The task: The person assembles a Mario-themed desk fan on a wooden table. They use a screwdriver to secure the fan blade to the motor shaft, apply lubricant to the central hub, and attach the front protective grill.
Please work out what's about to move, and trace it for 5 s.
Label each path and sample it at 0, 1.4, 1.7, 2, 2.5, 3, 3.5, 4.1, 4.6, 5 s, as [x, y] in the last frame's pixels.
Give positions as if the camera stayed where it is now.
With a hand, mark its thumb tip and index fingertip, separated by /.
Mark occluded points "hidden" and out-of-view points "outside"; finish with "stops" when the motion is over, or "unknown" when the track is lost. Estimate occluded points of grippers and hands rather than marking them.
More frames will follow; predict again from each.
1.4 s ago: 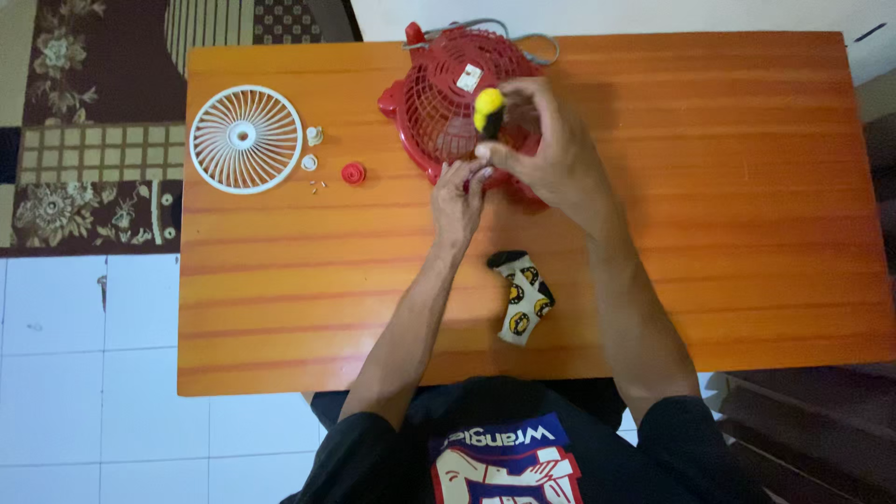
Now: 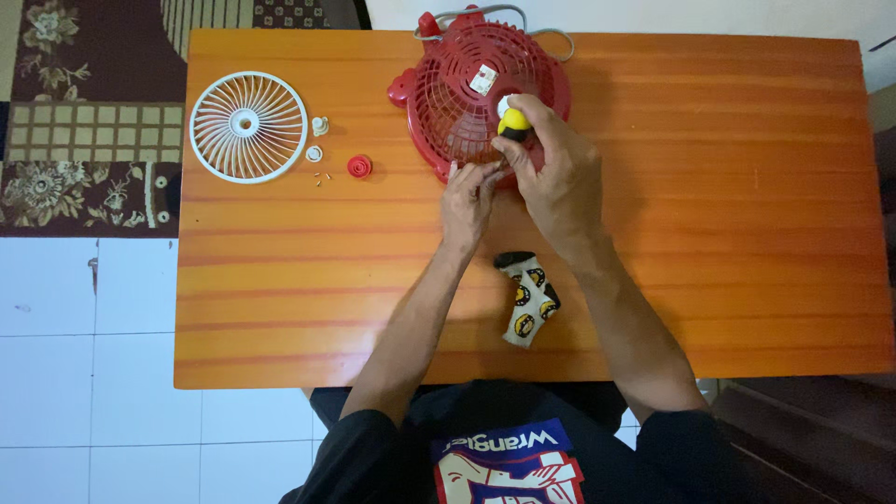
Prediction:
red and blue Mario desk fan: [487, 98] [487, 98] [487, 98] [487, 98] [492, 111] [517, 119] [514, 141] [509, 152] stops
yellow and black screwdriver: [511, 133] [552, 132] [693, 135] [627, 155] [593, 177] [659, 168] [651, 154] [620, 163] [612, 163] [612, 167]
left hand: [495, 177]/[496, 166] [502, 183]/[503, 162] [501, 191]/[507, 173] [471, 202]/[471, 171] [468, 195]/[460, 170] [468, 181]/[451, 151] [412, 112]/[420, 103] [413, 98]/[421, 109] [432, 106]/[420, 108] [441, 99]/[424, 100]
right hand: [495, 143]/[517, 99] [541, 117]/[558, 75] [705, 68]/[726, 43] [590, 154]/[610, 142] [550, 179]/[566, 160] [608, 138]/[600, 152] [592, 135]/[617, 107] [570, 147]/[594, 159] [566, 147]/[586, 158] [568, 148]/[583, 161]

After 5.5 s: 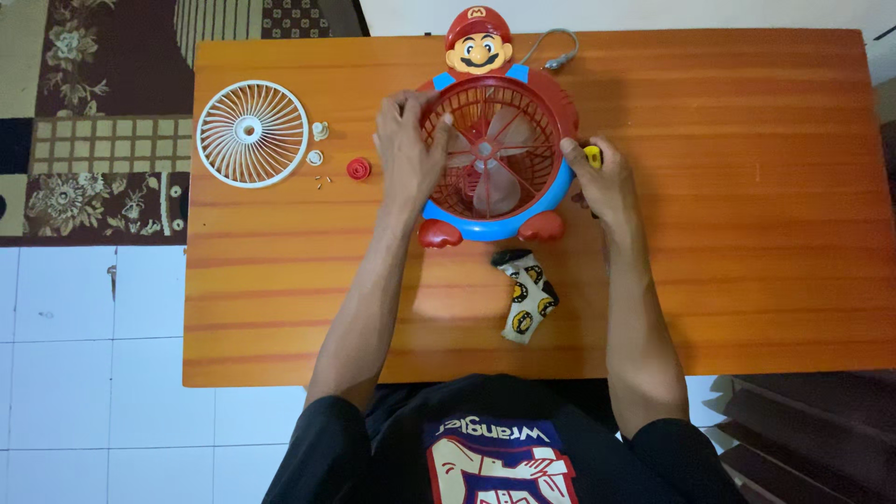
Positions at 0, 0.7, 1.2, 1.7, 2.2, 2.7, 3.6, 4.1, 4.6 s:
yellow and black screwdriver: [592, 165] [567, 200] [571, 225] [574, 151] stops
patterned sock: [528, 294] [528, 294] [528, 294] [528, 294] [528, 294] [528, 294] [528, 294] [528, 294] [506, 294]
white plastic flanged hub piece: [321, 130] [321, 130] [321, 130] [321, 130] [321, 130] [318, 108] [507, 148] [415, 116] [394, 195]
left hand: [447, 123]/[432, 98] [399, 135]/[378, 122] [433, 132]/[407, 109] [414, 136]/[404, 118] [305, 148]/[295, 136] [318, 111]/[310, 100] [505, 159]/[507, 138] [414, 120]/[406, 108] [400, 203]/[391, 186]
right hand: [562, 141]/[571, 152] [587, 152]/[587, 140] [590, 145]/[593, 132] [600, 148]/[609, 125] [573, 135]/[584, 111] [563, 143]/[571, 119] [532, 165]/[537, 145] [515, 274]/[536, 281] [502, 279]/[506, 263]

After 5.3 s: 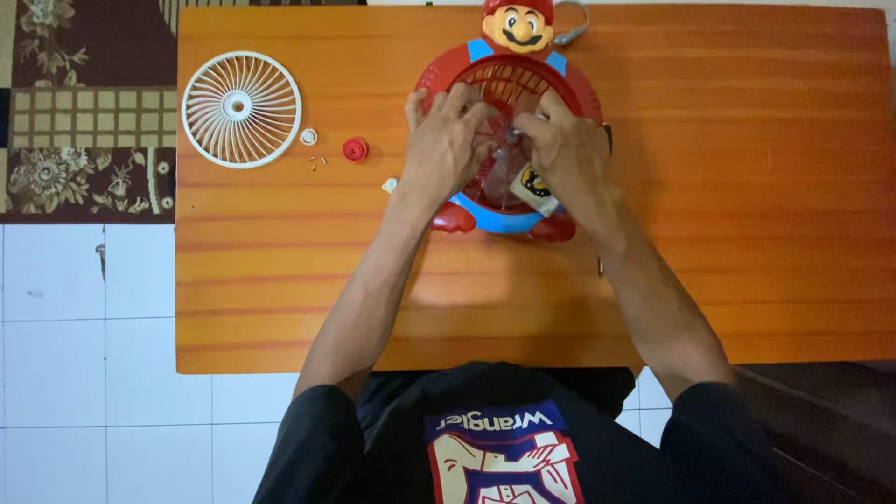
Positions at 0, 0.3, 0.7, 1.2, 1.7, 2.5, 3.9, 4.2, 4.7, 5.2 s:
patterned sock: [532, 185] [529, 201] [561, 206] [525, 208] [540, 195] [546, 181] [497, 151] [492, 160] [499, 161] [487, 160]
left hand: [489, 148]/[491, 118] [490, 146]/[490, 139] [491, 145]/[491, 138] [492, 144]/[492, 142] [493, 147]/[490, 142] [490, 144]/[491, 140] [490, 134]/[500, 109] [469, 161]/[472, 143] [492, 158]/[501, 107] [462, 137]/[477, 111]
right hand: [531, 141]/[519, 132] [511, 157]/[509, 144] [547, 167]/[544, 155] [518, 156]/[527, 141] [531, 138]/[536, 134] [540, 128]/[543, 123] [490, 190]/[515, 128] [492, 185]/[510, 128] [504, 179]/[520, 128] [492, 173]/[481, 141]

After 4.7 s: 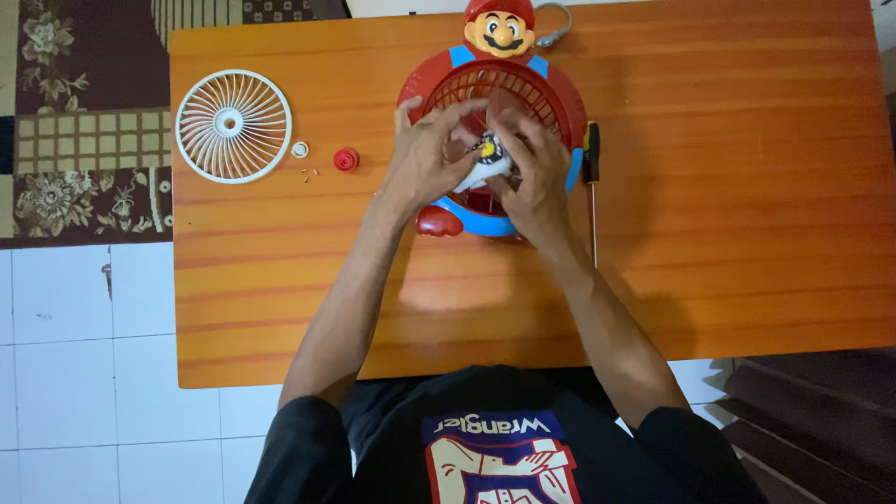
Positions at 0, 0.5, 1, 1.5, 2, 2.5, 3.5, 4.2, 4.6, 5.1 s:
patterned sock: [486, 160] [476, 159] [505, 163] [554, 124] [511, 132] [558, 125] [547, 149] [542, 150] [540, 152] [536, 155]
left hand: [479, 157]/[485, 105] [450, 137]/[464, 111] [457, 140]/[461, 134] [453, 142]/[456, 139] [458, 144]/[459, 143] [462, 143]/[462, 142] [479, 191]/[491, 173] [475, 196]/[485, 189] [481, 179]/[485, 170] [484, 165]/[474, 161]
right hand: [493, 178]/[506, 125] [481, 172]/[468, 140] [502, 173]/[503, 143] [535, 128]/[538, 99] [500, 149]/[500, 114] [541, 137]/[532, 117] [543, 149]/[551, 128] [540, 149]/[545, 128] stops

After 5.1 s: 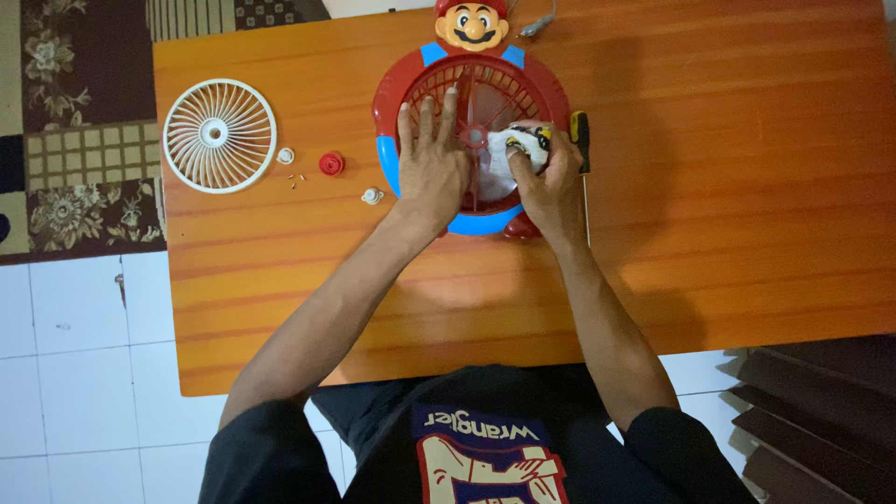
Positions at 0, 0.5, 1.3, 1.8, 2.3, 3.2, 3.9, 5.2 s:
patterned sock: [518, 150] [513, 148] [523, 154] [432, 268] [443, 267] stops
white plastic flanged hub piece: [372, 196] [372, 196] [372, 196] [372, 196] [351, 154] [484, 141] [481, 138] [477, 133]
left hand: [466, 163]/[457, 158] [468, 165]/[458, 162] [416, 143]/[414, 151] [366, 197]/[355, 179] [357, 169]/[341, 150] [471, 142]/[482, 128] [464, 148]/[471, 132] [288, 195]/[285, 185]
right hand: [513, 150]/[518, 128] [509, 150]/[516, 129] [513, 153]/[517, 128] [440, 284]/[417, 252] [444, 236]/[442, 214] [491, 149]/[493, 128] [494, 144]/[495, 130] [476, 150]/[475, 118]

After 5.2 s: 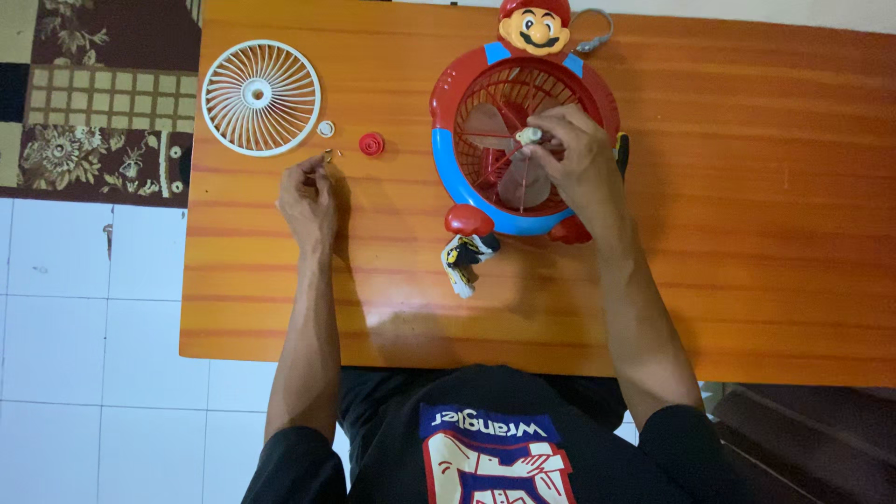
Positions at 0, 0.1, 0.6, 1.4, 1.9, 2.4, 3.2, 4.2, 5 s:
left hand: [321, 171]/[319, 161] [319, 170]/[316, 158] [335, 159]/[329, 157] [514, 139]/[522, 128] [508, 141]/[515, 135] [513, 146]/[525, 134] [512, 149]/[516, 133] [459, 122]/[469, 108] [332, 165]/[337, 160]
right hand: [525, 152]/[531, 121] [530, 153]/[540, 116] [532, 142]/[537, 122] [537, 154]/[544, 128] [535, 152]/[543, 128] [536, 152]/[545, 131] [532, 157]/[530, 140] [534, 157]/[533, 134] [355, 235]/[357, 227]

